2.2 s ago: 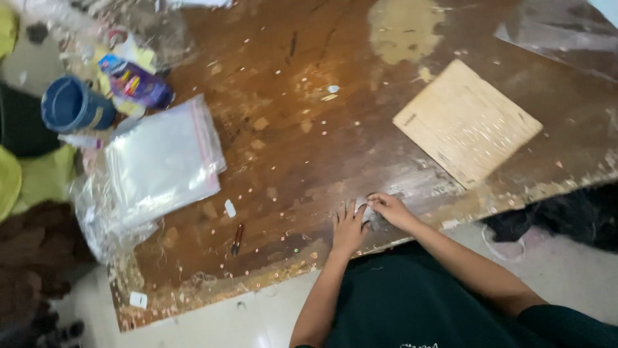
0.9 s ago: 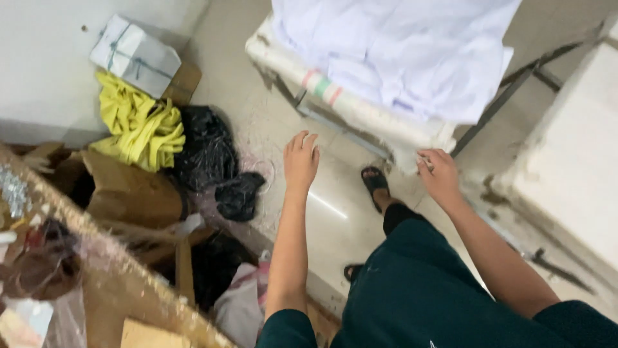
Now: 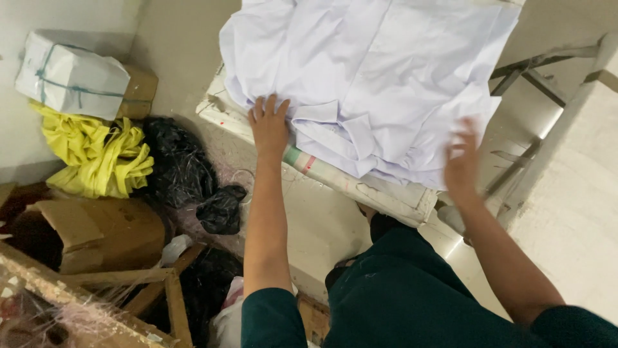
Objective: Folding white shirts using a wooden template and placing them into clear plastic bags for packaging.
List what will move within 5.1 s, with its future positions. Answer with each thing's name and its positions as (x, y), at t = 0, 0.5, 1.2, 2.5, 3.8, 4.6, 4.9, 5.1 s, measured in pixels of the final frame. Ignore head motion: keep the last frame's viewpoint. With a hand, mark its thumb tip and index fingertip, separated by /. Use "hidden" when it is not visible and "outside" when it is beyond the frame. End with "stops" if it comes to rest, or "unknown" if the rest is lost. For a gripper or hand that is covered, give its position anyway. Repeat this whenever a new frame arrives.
white collared shirt: (362, 72) (364, 78) (225, 284) outside outside outside stops
left hand: (280, 120)/(287, 104) (279, 118)/(278, 117) outside outside outside outside outside outside
right hand: (447, 148)/(468, 118) (406, 148)/(402, 145) (298, 306)/(293, 303) outside outside outside outside outside

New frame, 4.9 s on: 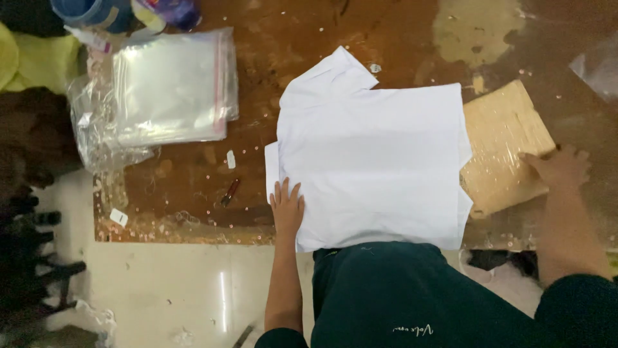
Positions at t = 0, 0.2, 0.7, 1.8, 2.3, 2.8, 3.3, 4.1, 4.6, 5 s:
white collared shirt: (372, 164) (372, 164) (372, 164) (372, 164) (372, 164) (381, 185) (385, 155) (378, 153) (380, 139) (376, 140)
wooden folding board: (502, 147) (499, 146) hidden (311, 169) (303, 156) stops
left hand: (301, 197)/(299, 184) (297, 202)/(291, 189) (292, 198)/(286, 185) (250, 192)/(247, 184) (275, 248)/(272, 253) (301, 266)/(301, 259) (295, 184)/(303, 180) (286, 196)/(278, 185) (300, 195)/(297, 187) (307, 195)/(306, 187)
right hand: (520, 155)/(570, 146) (516, 155)/(545, 159) unknown

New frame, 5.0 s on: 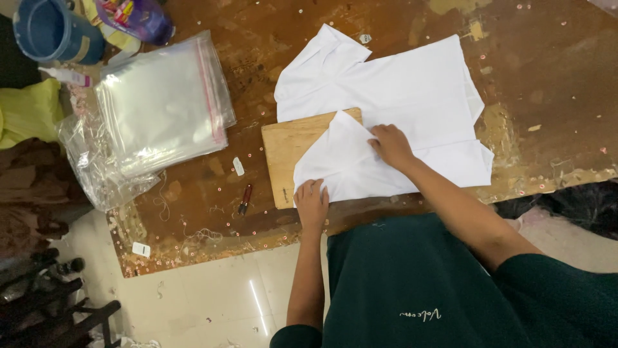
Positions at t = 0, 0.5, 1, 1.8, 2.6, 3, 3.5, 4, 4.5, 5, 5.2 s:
white collared shirt: (381, 116) (385, 117) (381, 114) (384, 119) (384, 147) (381, 147) (379, 146) (379, 150) (378, 151) (376, 149) (374, 146)
left hand: (325, 188)/(322, 181) (308, 181)/(309, 179) (310, 161)/(299, 164) (298, 79)/(279, 73) (295, 158)/(296, 154) (307, 147)/(305, 142) (314, 189)/(319, 183) (390, 197)/(390, 178) (466, 196)/(467, 171) (475, 185)/(474, 162) (468, 173)/(465, 161)
right hand: (372, 144)/(371, 137) (389, 169)/(381, 159) (378, 145)/(377, 136) (429, 48)/(420, 29) (451, 131)/(451, 126) (362, 124)/(372, 112) (389, 168)/(379, 158) (400, 148)/(404, 127) (448, 114)/(457, 91) (460, 97)/(468, 86) (453, 96)/(454, 86)

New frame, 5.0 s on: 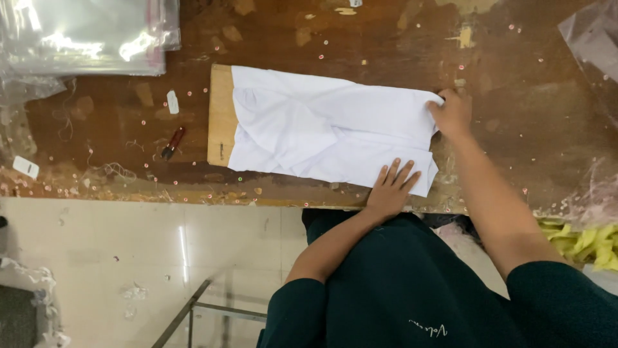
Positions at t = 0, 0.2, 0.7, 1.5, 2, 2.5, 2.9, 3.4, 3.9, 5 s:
white collared shirt: (333, 130) (331, 127) (267, 129) (258, 131) (268, 122) (283, 124) (282, 120) (287, 116) (287, 116) (285, 128)
wooden folding board: (221, 116) (221, 116) (221, 116) (222, 117) (330, 158) (333, 167) (334, 167) (350, 148) (365, 172) (458, 98)
left hand: (412, 194)/(419, 172) (410, 181)/(411, 168) (227, 172)/(236, 158) (211, 167)/(215, 171) (252, 203)/(253, 201) (274, 191)/(267, 187) (282, 185)/(267, 180) (311, 198)/(308, 171) (305, 162)/(296, 138) (287, 173)/(265, 172)
right hand: (428, 103)/(440, 94) (423, 99)/(427, 89) (243, 73)/(246, 77) (250, 90)/(256, 75) (314, 95)/(306, 89) (339, 119)/(345, 108) (339, 116)/(348, 106) (333, 176)/(335, 171) (378, 190)/(380, 193) (318, 116)/(322, 104)

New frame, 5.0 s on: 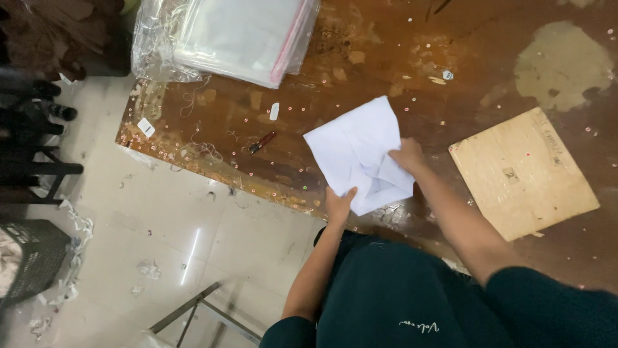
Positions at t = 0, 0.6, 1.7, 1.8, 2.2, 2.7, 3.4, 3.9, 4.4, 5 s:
white collared shirt: (360, 155) (396, 146) (382, 127) (388, 132) (430, 179) (453, 219) (425, 193) (396, 156) (398, 151) (410, 153)
clear plastic bag: hidden hidden (239, 3) (247, 5) (339, 134) (344, 137) (376, 134) (392, 131) (404, 151) (406, 159)
left hand: (357, 189)/(334, 185) (394, 190)/(398, 172) (267, 46)/(268, 44) (285, 59)/(285, 57) (349, 173)/(348, 171) (393, 177)/(396, 157) (399, 186)/(416, 186) (431, 220)/(448, 211) (430, 256)/(446, 252) (400, 205)/(409, 185)
right hand: (391, 153)/(396, 145) (376, 150)/(394, 151) (380, 139)/(386, 154) (385, 145)/(392, 159) (421, 188)/(429, 200) (442, 231)/(448, 229) (420, 220)/(420, 210) (410, 210)/(415, 203) (392, 179)/(399, 170) (384, 199)/(394, 176)

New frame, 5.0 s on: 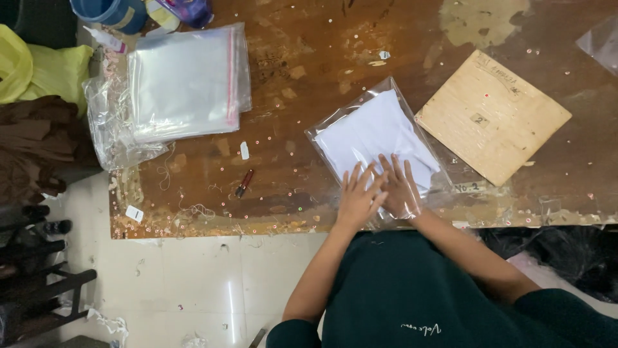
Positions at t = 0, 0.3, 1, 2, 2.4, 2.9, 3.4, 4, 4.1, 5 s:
white collared shirt: (375, 145) (381, 152) (378, 136) (357, 127) (357, 127) (357, 127) (357, 127) (349, 123) (349, 126) (351, 133)
clear plastic bag: (377, 150) (382, 155) (379, 142) (365, 127) (364, 129) (361, 130) (356, 136) (355, 127) stops
left hand: (387, 195)/(388, 174) (366, 193)/(351, 180) (413, 176)/(405, 149) (343, 198)/(334, 189) (345, 202)/(346, 198) (328, 187)/(335, 190) (328, 195)/(331, 200) (322, 188)/(318, 184) (317, 191)/(313, 183) (317, 183)/(317, 188)
right hand: (374, 193)/(374, 168) (401, 168)/(422, 149) (396, 176)/(394, 171) (391, 187)/(399, 165) (351, 206)/(351, 202) (380, 201)/(378, 196) (517, 167)/(543, 160) (407, 164)/(410, 159) (408, 168)/(410, 162) (414, 153)/(418, 151)

